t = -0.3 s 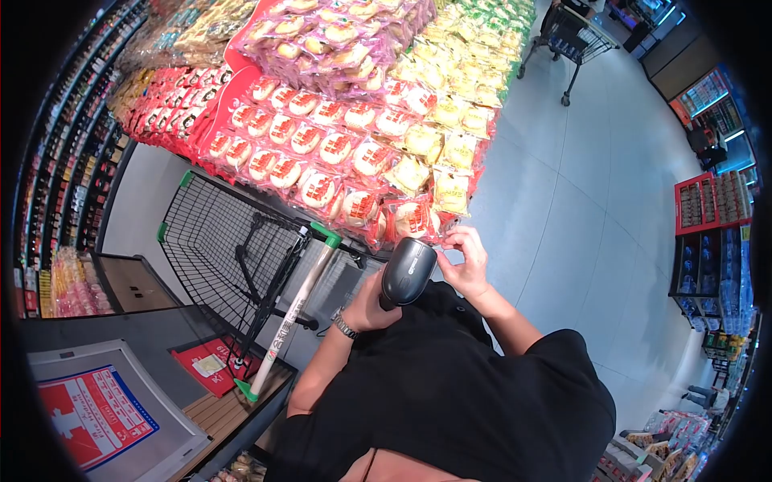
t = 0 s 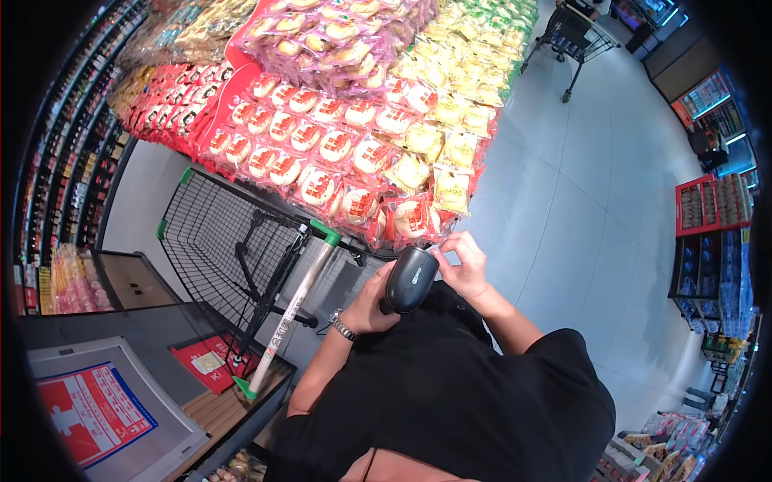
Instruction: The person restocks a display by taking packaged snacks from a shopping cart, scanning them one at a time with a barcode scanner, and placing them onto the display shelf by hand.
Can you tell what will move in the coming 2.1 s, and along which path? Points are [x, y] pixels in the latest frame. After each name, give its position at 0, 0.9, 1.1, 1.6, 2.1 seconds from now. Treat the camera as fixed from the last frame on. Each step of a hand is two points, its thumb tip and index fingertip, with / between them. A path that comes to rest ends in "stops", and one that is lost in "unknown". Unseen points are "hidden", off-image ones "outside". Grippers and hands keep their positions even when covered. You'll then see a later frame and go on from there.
black handheld barcode scanner: [409, 278] [292, 308] [290, 307] [284, 303] [245, 339]
left hand: [397, 310]/[410, 269] [319, 326]/[314, 307] [318, 326]/[311, 307] [313, 323]/[305, 304] [273, 346]/[273, 339]
right hand: [436, 249]/[446, 250] [407, 242]/[408, 213] [408, 246]/[410, 215] [407, 268]/[407, 249] [342, 315]/[330, 300]

